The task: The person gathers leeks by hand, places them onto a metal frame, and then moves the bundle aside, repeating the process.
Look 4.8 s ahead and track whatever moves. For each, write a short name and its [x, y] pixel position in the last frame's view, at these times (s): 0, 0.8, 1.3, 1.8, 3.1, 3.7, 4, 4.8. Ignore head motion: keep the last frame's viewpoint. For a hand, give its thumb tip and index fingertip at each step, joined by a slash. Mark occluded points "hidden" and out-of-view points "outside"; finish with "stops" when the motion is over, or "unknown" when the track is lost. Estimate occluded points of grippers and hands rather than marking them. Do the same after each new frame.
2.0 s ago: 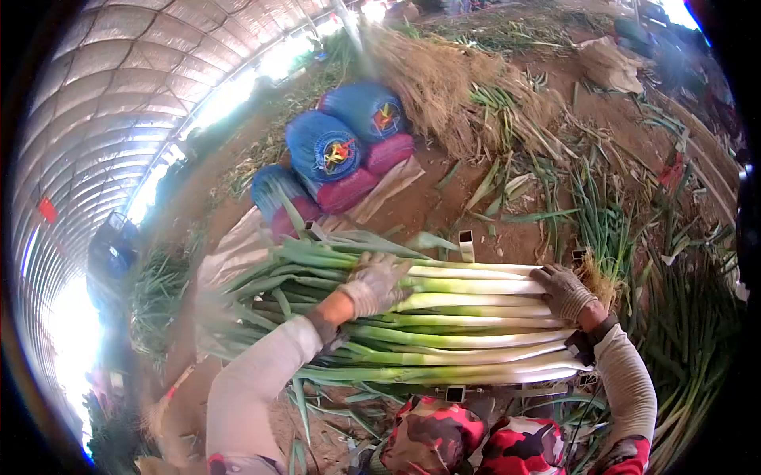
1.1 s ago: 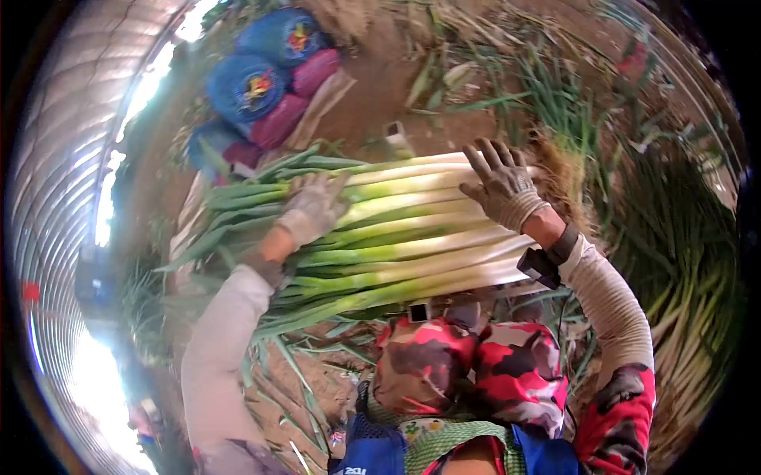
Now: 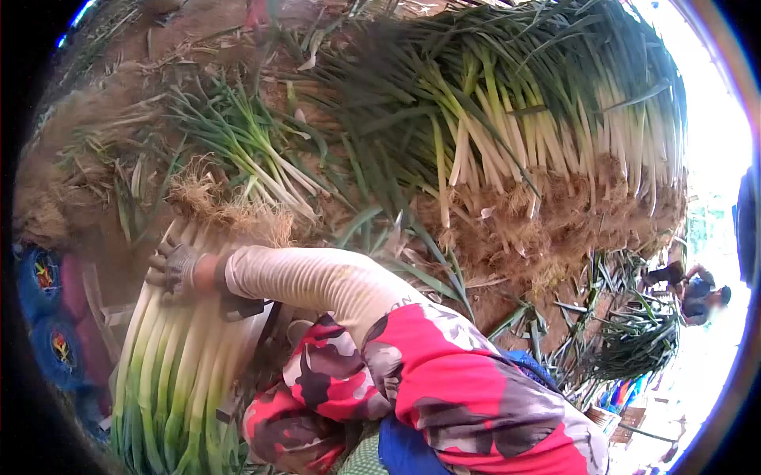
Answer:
thin leek: hidden [494, 109] [387, 158] [367, 174] stops
long white-stemmed leek: hidden hidden hidden [483, 97] [105, 339] [132, 316] [131, 317] [121, 347]
left hand: [151, 431]/[134, 423] [178, 409]/[144, 396] [177, 409]/[142, 396] [173, 405]/[141, 394] [120, 375]/[98, 358] [125, 341]/[117, 339] [127, 345]/[111, 334] outside
right hand: [166, 305]/[154, 278] [490, 153]/[496, 133] [402, 196]/[409, 170] [478, 146]/[490, 142] [140, 256]/[117, 258] [170, 243]/[153, 234] [169, 287]/[141, 257] [248, 300]/[228, 298]

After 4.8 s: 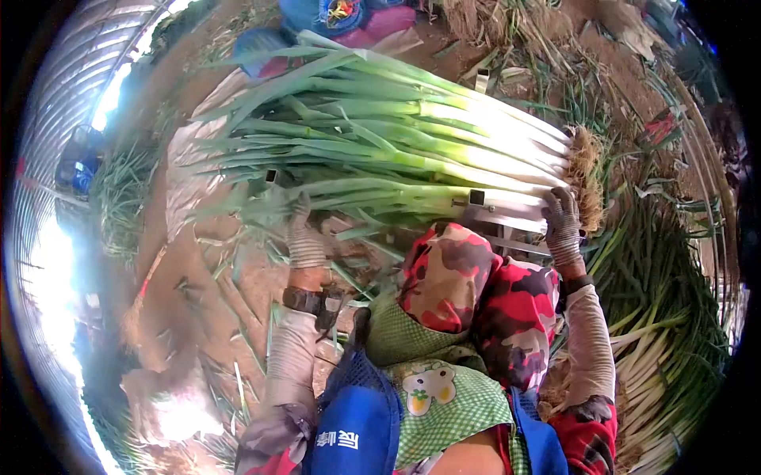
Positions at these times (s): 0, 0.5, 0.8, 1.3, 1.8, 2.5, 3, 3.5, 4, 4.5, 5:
thick leafy leek: hidden hidden hidden [657, 338] [653, 323] [650, 262] [415, 181] [385, 136] [406, 156] [435, 160] [446, 176]
left hand: [303, 196]/[309, 188] [319, 141]/[307, 150] [341, 135]/[336, 138] [401, 217]/[392, 212] [364, 229]/[358, 220] [514, 262]/[515, 205] [274, 160]/[285, 130] [222, 139]/[217, 115] [230, 149]/[234, 134] [421, 185]/[446, 152] [450, 193]/[465, 167]
right hand: [549, 211]/[549, 195] [544, 213]/[546, 192] [543, 216]/[548, 191] [620, 339]/[628, 335] [626, 348]/[631, 353] [581, 469]/[579, 411] [573, 263]/[582, 238] [552, 211]/[546, 182] [557, 217]/[554, 200] [564, 220]/[563, 202] [579, 226]/[579, 206]

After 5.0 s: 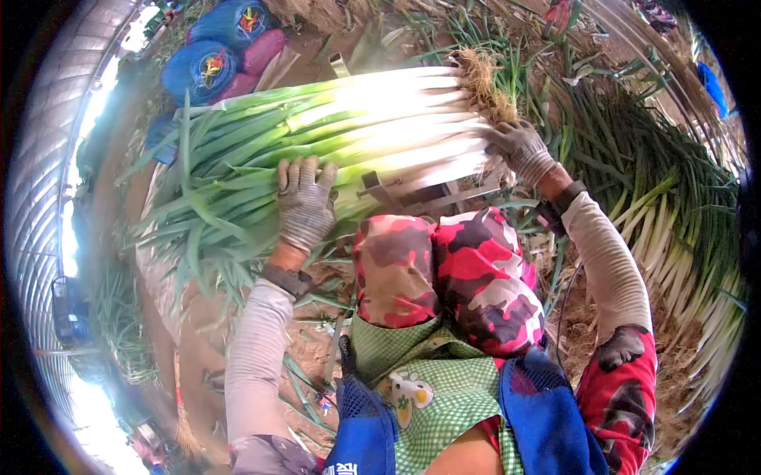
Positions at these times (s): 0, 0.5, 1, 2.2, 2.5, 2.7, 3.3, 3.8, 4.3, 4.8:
pair of leeks: hidden hidden hidden [643, 202] [643, 202] [639, 200] [624, 200] [625, 201] outside [323, 136]
left hand: [335, 193]/[333, 163] [357, 196]/[351, 165] [250, 227]/[220, 177] [320, 177]/[305, 154] [325, 170]/[311, 150] [344, 165]/[330, 144] [324, 177]/[304, 159] [332, 167]/[327, 148] [325, 177]/[322, 157] [325, 174]/[326, 155]
right hand: [494, 150]/[482, 132] [459, 147]/[455, 113] [465, 153]/[457, 131] [577, 183]/[586, 174] [612, 218]/[634, 229] [604, 217]/[619, 219] [585, 237]/[587, 239] [611, 214]/[606, 208] [359, 98]/[351, 70] [443, 117]/[413, 97]

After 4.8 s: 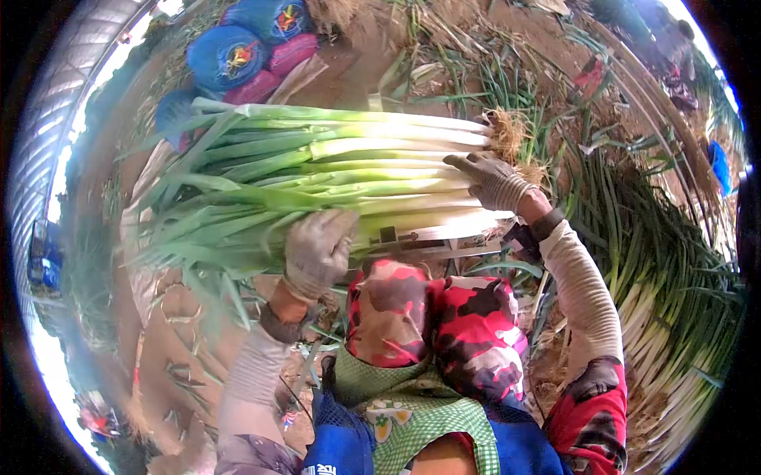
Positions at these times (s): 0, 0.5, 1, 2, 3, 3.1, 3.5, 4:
pair of leeks: [351, 180] [325, 198] hidden hidden hidden hidden hidden hidden
left hand: [350, 230]/[355, 209] [243, 259]/[241, 240] [198, 221]/[192, 198] [311, 189]/[314, 167] [298, 170]/[293, 153] [295, 171]/[292, 155] [315, 183]/[304, 157] [328, 186]/[320, 172]
right hand: [474, 185]/[450, 158] [459, 191]/[454, 164] [472, 184]/[469, 162] [458, 193]/[451, 172] [622, 328]/[639, 327] [625, 332]/[639, 330] [617, 328]/[629, 331] [543, 274]/[552, 260]

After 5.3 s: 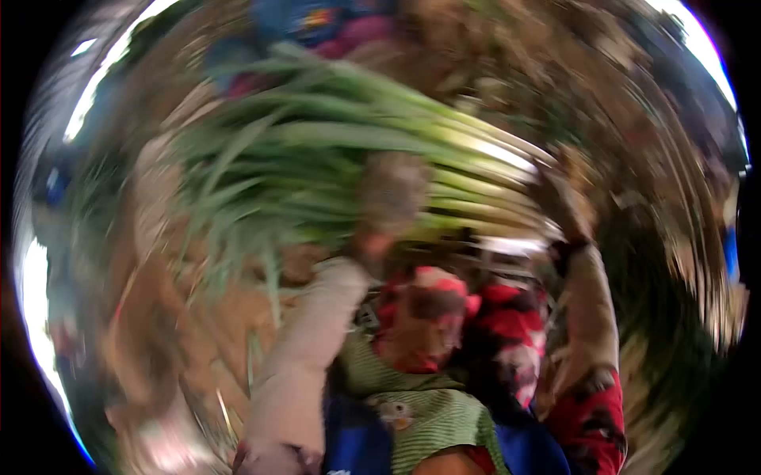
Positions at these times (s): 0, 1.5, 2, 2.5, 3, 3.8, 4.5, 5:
pair of thick leeks: hidden [642, 386] [643, 351] [668, 286] [480, 76] [442, 113] [434, 131] [435, 132]
left hand: [433, 173]/[424, 165] [415, 140]/[417, 111] [398, 138]/[402, 107] [429, 147]/[427, 116] [434, 149]/[431, 119] [428, 88]/[458, 64] [402, 133]/[432, 99] [415, 138]/[446, 111]
right hand: [530, 186]/[533, 160] [615, 405]/[622, 408] [608, 365]/[608, 370] [646, 302]/[642, 293] [542, 181]/[546, 140] [535, 170]/[532, 140] [558, 156]/[556, 129] [574, 183]/[570, 170]

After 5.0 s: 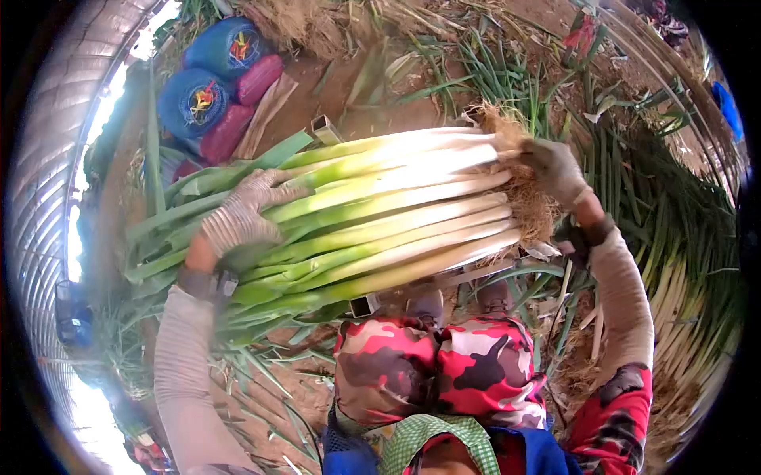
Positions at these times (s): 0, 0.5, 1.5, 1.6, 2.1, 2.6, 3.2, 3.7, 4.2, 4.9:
pair of thick leeks: [345, 178] [353, 173] [340, 176] [335, 171] [339, 174] [334, 166] stops
left hand: [285, 247]/[308, 185] [312, 224]/[325, 168] [292, 231]/[297, 198] [283, 225]/[288, 191] [315, 222]/[328, 197] [270, 169]/[277, 160] [136, 237]/[137, 240] [258, 193]/[261, 163] [134, 195]/[140, 185] [236, 163]/[231, 154]
right hand: [532, 162]/[519, 147] [494, 147]/[485, 119] [458, 179]/[446, 134] [461, 166]/[447, 121] [462, 181]/[448, 150] [443, 188]/[437, 147] [443, 187]/[439, 146] [440, 192]/[442, 149] [449, 193]/[446, 150] [453, 172]/[450, 141]

